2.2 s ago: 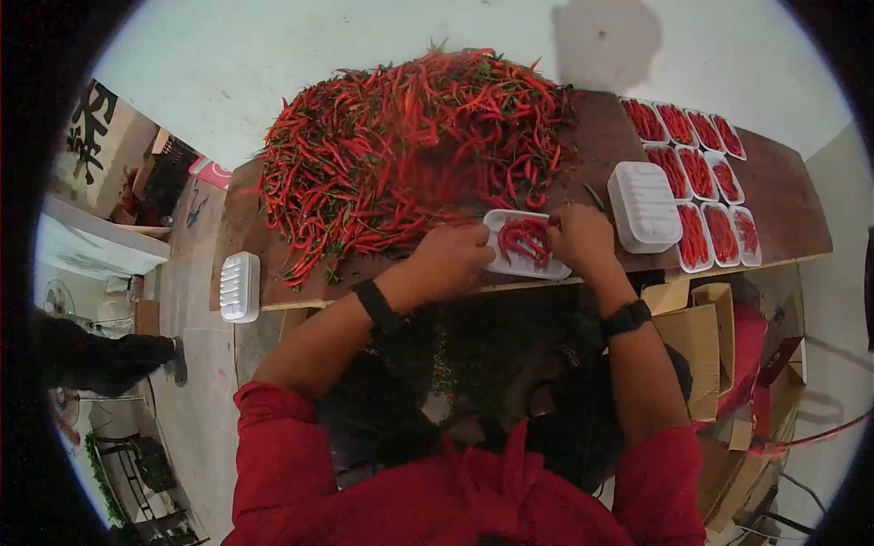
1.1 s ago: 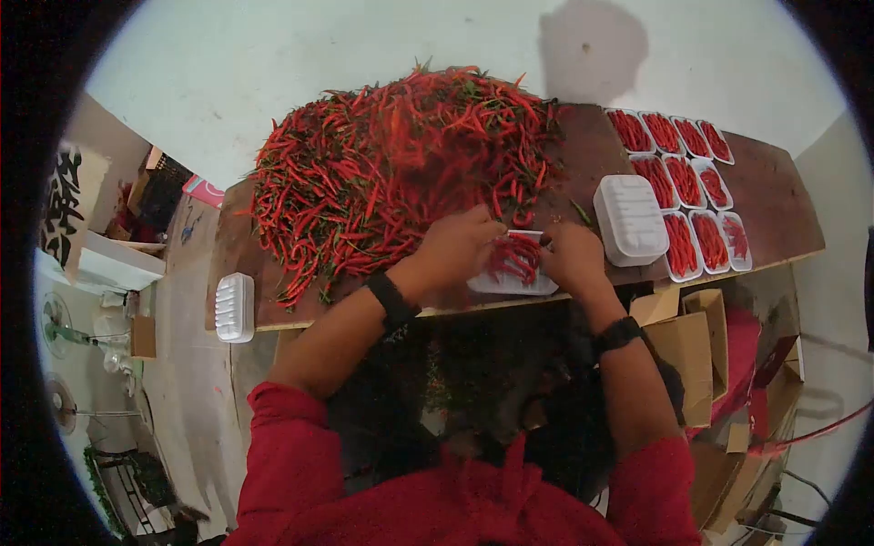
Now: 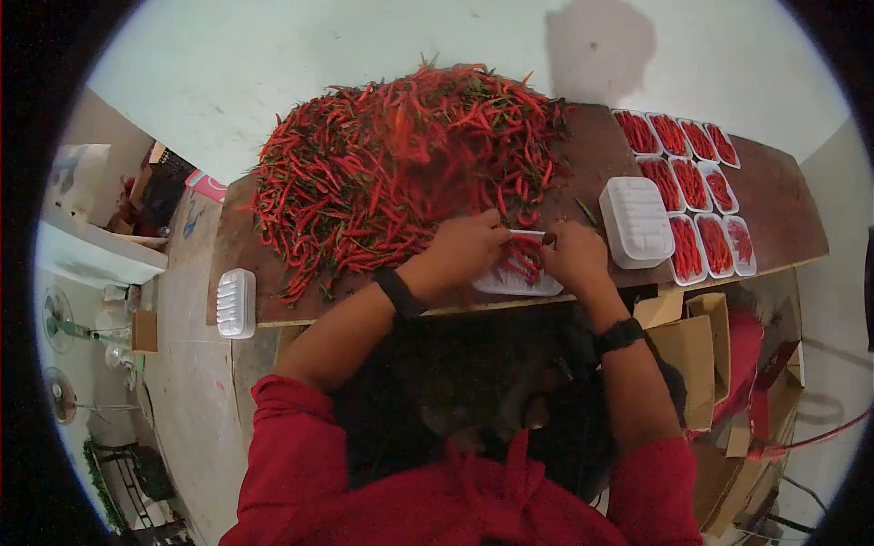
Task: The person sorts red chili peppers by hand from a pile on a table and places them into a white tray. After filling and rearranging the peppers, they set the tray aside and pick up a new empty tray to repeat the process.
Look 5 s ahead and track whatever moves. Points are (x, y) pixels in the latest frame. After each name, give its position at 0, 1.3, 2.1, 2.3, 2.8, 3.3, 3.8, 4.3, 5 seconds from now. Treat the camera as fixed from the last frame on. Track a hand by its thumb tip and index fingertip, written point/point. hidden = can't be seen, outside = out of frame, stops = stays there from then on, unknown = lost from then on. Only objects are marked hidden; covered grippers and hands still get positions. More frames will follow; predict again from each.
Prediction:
red chili pepper: hidden hidden hidden hidden (445, 307) (481, 299) (494, 274) (522, 240) (520, 240)
left hand: (496, 248)/(506, 239) (492, 250)/(507, 235) (462, 302)/(461, 279) (433, 273)/(439, 255) (428, 313)/(432, 300) (466, 311)/(467, 297) (488, 271)/(481, 263) (487, 242)/(488, 228) (494, 239)/(492, 228)
right hand: (546, 250)/(549, 243) (546, 246)/(549, 240) (499, 280)/(505, 267) (477, 291)/(480, 275) (458, 314)/(452, 304) (478, 313)/(488, 303) (490, 298)/(493, 284) (558, 253)/(561, 244) (549, 251)/(553, 243)

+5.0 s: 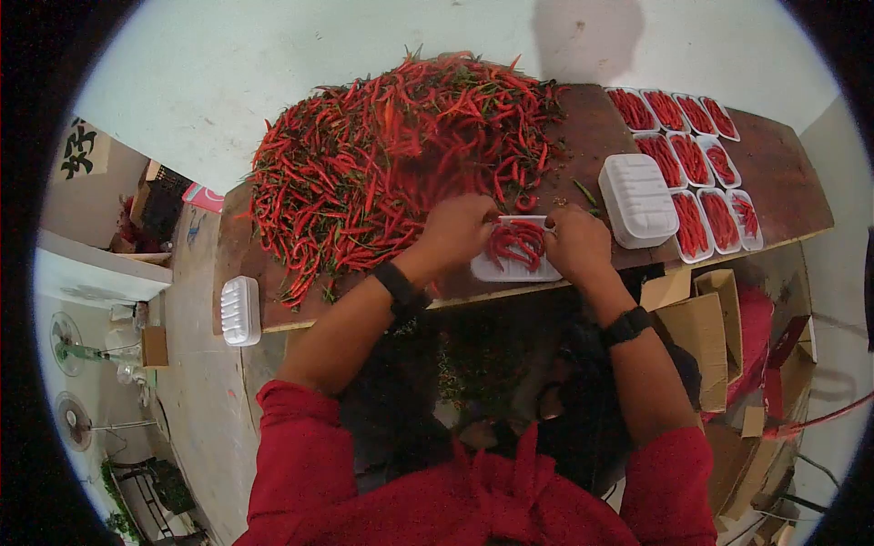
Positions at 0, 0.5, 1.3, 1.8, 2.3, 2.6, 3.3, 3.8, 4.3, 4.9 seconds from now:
red chili pepper: hidden hidden hidden hidden hidden hidden (424, 268) (413, 327) (446, 287) (474, 282)
left hand: (492, 227)/(490, 215) (494, 226)/(497, 219) (489, 226)/(493, 221) (490, 226)/(494, 221) (466, 218)/(471, 216) (434, 227)/(439, 217) (415, 258)/(411, 244) (403, 306)/(403, 309) (412, 251)/(422, 251) (450, 294)/(452, 280)
right hand: (550, 235)/(554, 226) (547, 233)/(550, 226) (542, 231)/(547, 227) (540, 230)/(543, 223) (522, 227)/(523, 214) (518, 222)/(522, 211) (499, 245)/(504, 229) (471, 253)/(475, 241) (450, 282)/(448, 274) (470, 290)/(473, 284)

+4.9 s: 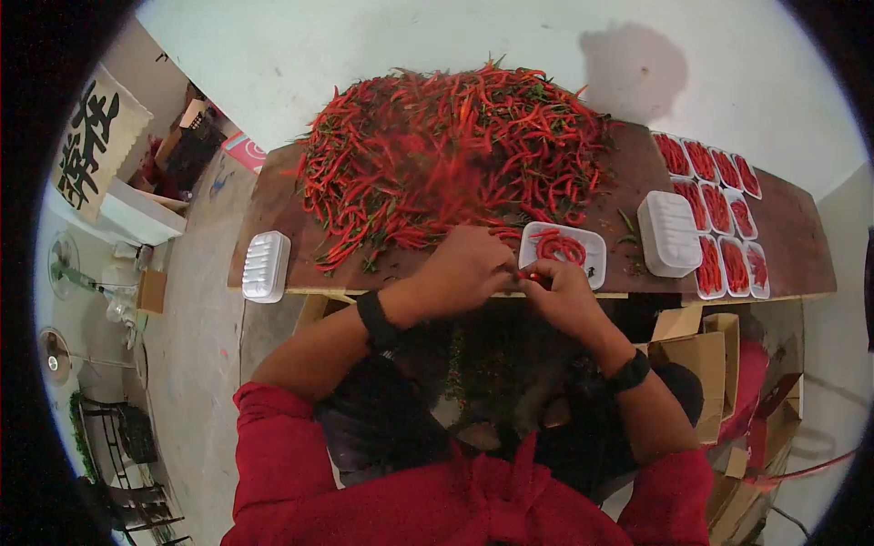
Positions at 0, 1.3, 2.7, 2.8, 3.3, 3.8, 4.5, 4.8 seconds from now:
red chili pepper: (527, 276) (537, 266) (537, 275) (541, 273) (554, 267) (577, 234) stops
left hand: (505, 282)/(507, 270) (526, 264)/(523, 269) (524, 275)/(523, 265) (519, 274)/(514, 264) (536, 276)/(536, 264) (548, 232)/(547, 216) (540, 242)/(548, 228) (541, 244)/(557, 229)
right hand: (522, 282)/(523, 278) (540, 274)/(538, 271) (543, 277)/(541, 280) (544, 278)/(541, 280) (553, 278)/(554, 270) (594, 247)/(596, 239) (587, 248)/(588, 242) (588, 247)/(588, 240)

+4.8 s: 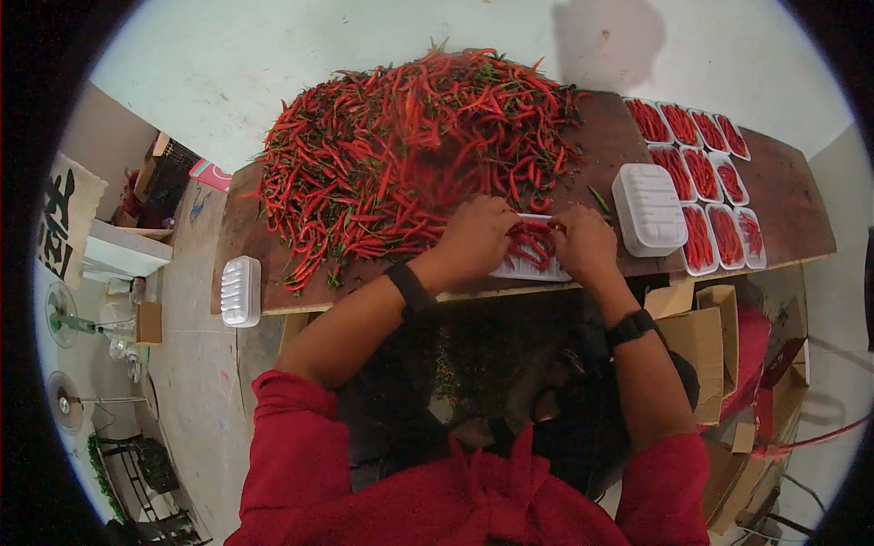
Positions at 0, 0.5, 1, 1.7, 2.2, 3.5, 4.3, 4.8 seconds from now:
red chili pepper: hidden hidden hidden (446, 176) hidden (492, 295) (508, 249) hidden
left hand: (504, 237)/(519, 219) (504, 239)/(515, 223) (451, 184)/(449, 178) (436, 192)/(436, 182) (449, 200)/(453, 188) (482, 305)/(485, 294) (500, 242)/(501, 229) (477, 249)/(481, 236)
right hand: (557, 234)/(557, 226) (556, 231)/(557, 223) (583, 199)/(586, 197) (560, 220)/(560, 215) (558, 225)/(558, 221) (496, 305)/(504, 297) (525, 263)/(525, 264) (556, 251)/(564, 251)

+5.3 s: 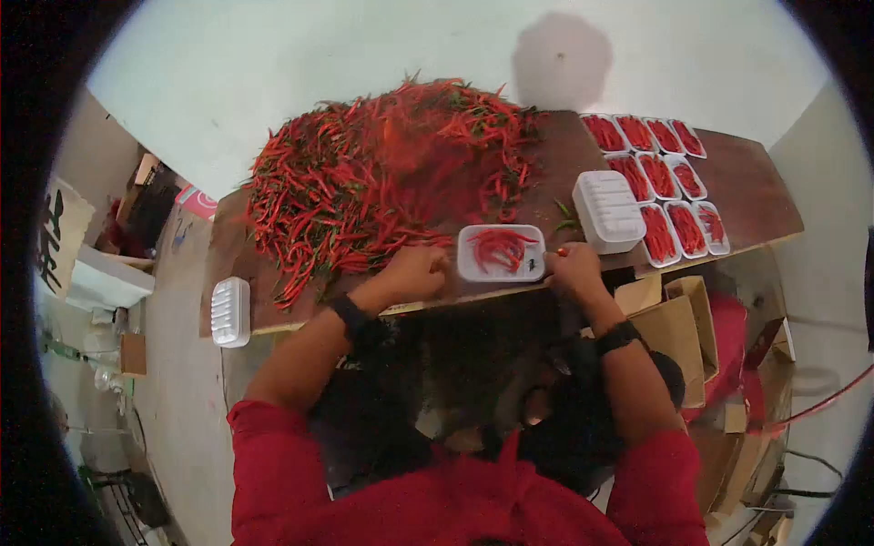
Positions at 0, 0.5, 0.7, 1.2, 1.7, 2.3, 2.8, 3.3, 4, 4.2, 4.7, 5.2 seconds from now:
white plastic tray: (501, 254) (498, 253) (496, 251) (549, 186) (692, 165) (716, 191) (713, 186) (706, 180) stops
left hand: (439, 278)/(443, 271) (441, 285)/(447, 277) (440, 284)/(445, 277) (438, 288)/(446, 280) (443, 290)/(444, 278) (423, 297)/(422, 293) (411, 305)/(411, 300) (445, 289)/(442, 282) (450, 286)/(449, 274) (448, 293)/(449, 281) (416, 311)/(421, 296) (421, 291)/(426, 280)
right hand: (544, 257)/(554, 263) (532, 262)/(540, 260) (530, 262)/(537, 261) (584, 214)/(585, 219) (702, 198)/(702, 200) (718, 218)/(717, 217) (721, 207)/(720, 207) (719, 204)/(719, 211) (630, 190)/(640, 190) (601, 212)/(629, 185) (591, 211)/(625, 191) (603, 199)/(638, 179)

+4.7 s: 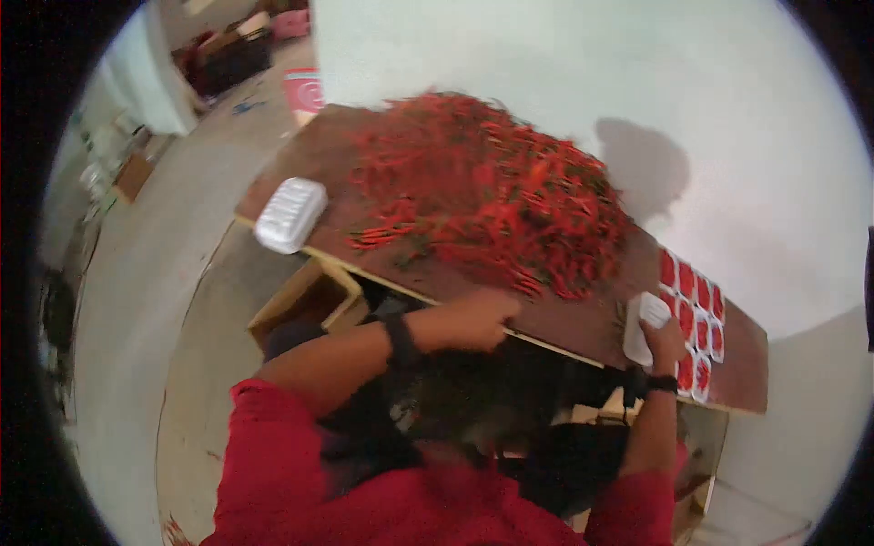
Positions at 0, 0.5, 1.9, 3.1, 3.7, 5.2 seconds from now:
white plastic tray: (649, 325) (655, 324) (552, 290) (527, 333) (518, 313) (510, 316)
red chili pepper: hidden hidden hidden (486, 292) hidden (526, 320)
left hand: (501, 329)/(508, 318) (513, 315)/(518, 309) (520, 281)/(511, 279) (483, 272)/(493, 258) (495, 257)/(496, 245) (491, 285)/(498, 277)
right hand: (640, 324)/(668, 323) (656, 321)/(682, 320) (608, 289)/(585, 298) (561, 329)/(560, 330) (549, 316)/(557, 317) (546, 330)/(544, 326)

